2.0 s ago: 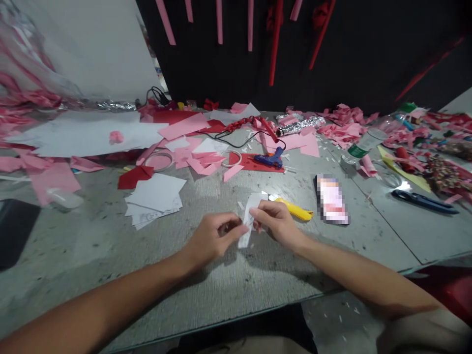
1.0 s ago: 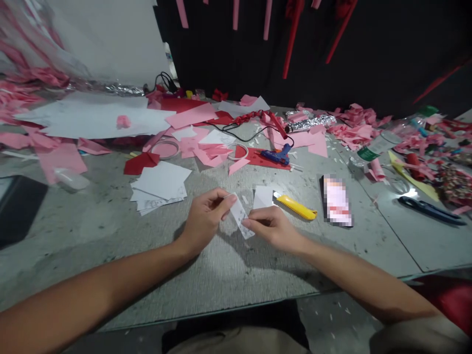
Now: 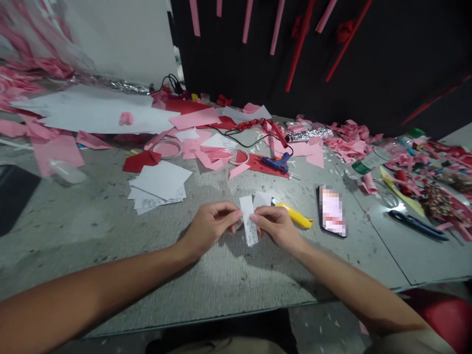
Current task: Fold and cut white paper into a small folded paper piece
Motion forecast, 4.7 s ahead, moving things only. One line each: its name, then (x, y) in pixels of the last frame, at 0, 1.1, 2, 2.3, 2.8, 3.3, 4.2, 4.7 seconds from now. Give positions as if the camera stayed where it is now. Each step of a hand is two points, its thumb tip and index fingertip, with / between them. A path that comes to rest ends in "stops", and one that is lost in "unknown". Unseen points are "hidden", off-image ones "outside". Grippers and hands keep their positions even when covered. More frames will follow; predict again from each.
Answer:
folded white paper with pencil marks: (249, 220) (245, 235) (231, 216) (240, 231) (244, 227) (246, 226) (233, 294) (229, 291)
left hand: (244, 213)/(241, 223) (245, 215)/(245, 226) (224, 196)/(220, 212) (246, 217)/(240, 222) (251, 226)/(246, 227) (251, 226)/(247, 221) (233, 263)/(221, 278) (221, 267)/(218, 270)
right hand: (249, 216)/(253, 229) (246, 224)/(246, 229) (255, 232)/(263, 240) (244, 227)/(246, 228) (250, 222)/(246, 220) (249, 230)/(248, 214) (248, 297)/(236, 281) (235, 317)/(230, 287)

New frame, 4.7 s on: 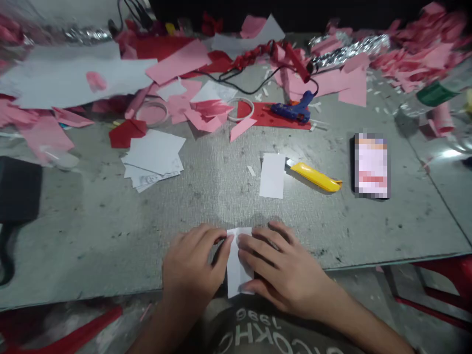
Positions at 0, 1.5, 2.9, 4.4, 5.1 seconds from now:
left hand: (229, 239)/(226, 242) (241, 286)/(240, 248) (243, 275)/(242, 243) (243, 270)/(237, 241) (242, 273)/(243, 239)
right hand: (246, 285)/(240, 257) (251, 275)/(244, 249) (250, 270)/(244, 248) (250, 270)/(244, 248) (249, 265)/(246, 242)

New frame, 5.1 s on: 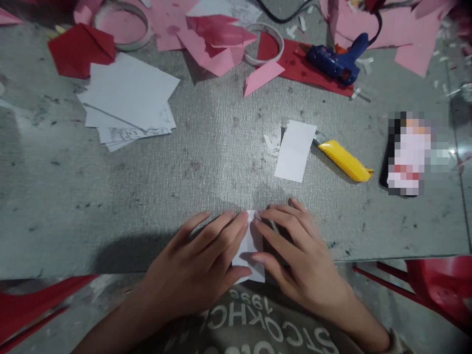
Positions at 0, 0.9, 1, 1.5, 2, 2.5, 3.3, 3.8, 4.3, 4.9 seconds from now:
folded white paper with pencil marks: (251, 246) (247, 249) (247, 248) (249, 250) (248, 248) (249, 247) (260, 222) (248, 191) stops
left hand: (246, 261)/(250, 224) (243, 255)/(247, 225) (244, 255)/(247, 225) (236, 250)/(249, 226) (237, 252)/(246, 231) (243, 255)/(250, 226) (240, 264)/(238, 233) (224, 200)/(218, 191) (239, 173)/(230, 170) (232, 183)/(241, 173)
right hand: (256, 255)/(254, 228) (259, 251)/(249, 243) (259, 250)/(249, 240) (261, 252)/(253, 239) (260, 249)/(251, 235) (259, 249)/(252, 237) (262, 266)/(257, 248) (258, 208)/(250, 192) (251, 207)/(246, 185) (257, 202)/(247, 186)

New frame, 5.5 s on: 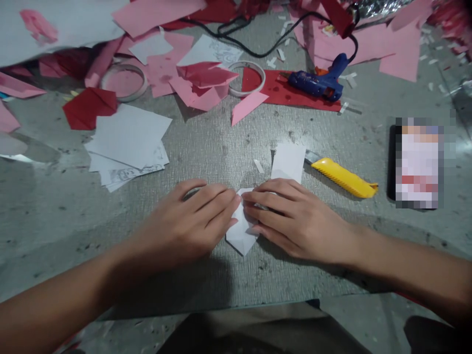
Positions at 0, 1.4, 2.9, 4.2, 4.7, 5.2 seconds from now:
left hand: (229, 216)/(238, 200) (239, 229)/(242, 201) (220, 222)/(240, 206) (225, 223)/(242, 206) (220, 222)/(246, 205) (216, 222)/(241, 205)
right hand: (255, 229)/(242, 215) (256, 228)/(243, 216) (259, 219)/(242, 204) (257, 224)/(240, 218) (257, 222)/(240, 218) (264, 223)/(255, 219)

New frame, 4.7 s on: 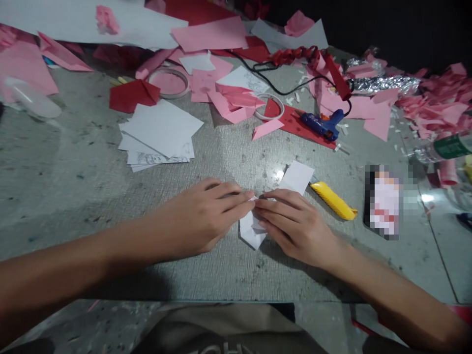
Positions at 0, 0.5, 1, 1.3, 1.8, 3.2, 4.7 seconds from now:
folded white paper with pencil marks: (252, 222) (254, 223) (267, 212) (276, 218) (293, 174) (286, 159) (289, 178)
left hand: (230, 218)/(255, 208) (227, 217)/(251, 206) (245, 207)/(241, 201) (253, 217)/(246, 202) (265, 155)/(258, 171) (256, 165)/(261, 158) (264, 175)/(269, 164)
right hand: (264, 223)/(250, 216) (270, 225)/(262, 219) (283, 217)/(281, 209) (309, 180)/(299, 190) (337, 141)/(314, 169) (303, 174)/(296, 156) (291, 181)/(282, 180)

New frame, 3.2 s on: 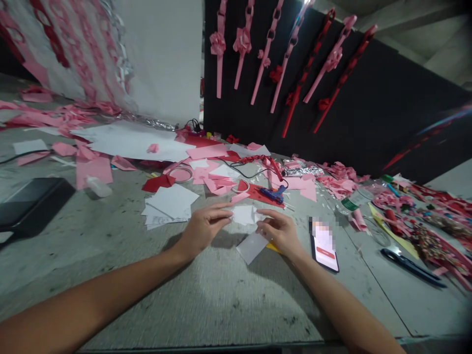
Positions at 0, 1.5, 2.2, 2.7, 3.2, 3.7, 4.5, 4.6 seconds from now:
folded white paper with pencil marks: (244, 214) (247, 224) (244, 231) (244, 231) (240, 216) (234, 213) (206, 181) (206, 181)
yellow utility knife: (274, 247) (274, 247) (274, 247) (274, 247) (274, 247) (286, 251) (288, 217) (288, 217)
left hand: (231, 220)/(235, 216) (236, 225)/(239, 219) (237, 227)/(239, 235) (238, 229)/(239, 236) (232, 214)/(229, 227) (229, 212)/(214, 224) (223, 207)/(225, 205) (229, 220)/(231, 218)
right hand: (257, 223)/(254, 213) (251, 227)/(248, 229) (252, 228)/(247, 235) (251, 227)/(246, 238) (264, 218)/(265, 231) (282, 251)/(282, 241) (253, 247)/(250, 225) (251, 253)/(247, 227)

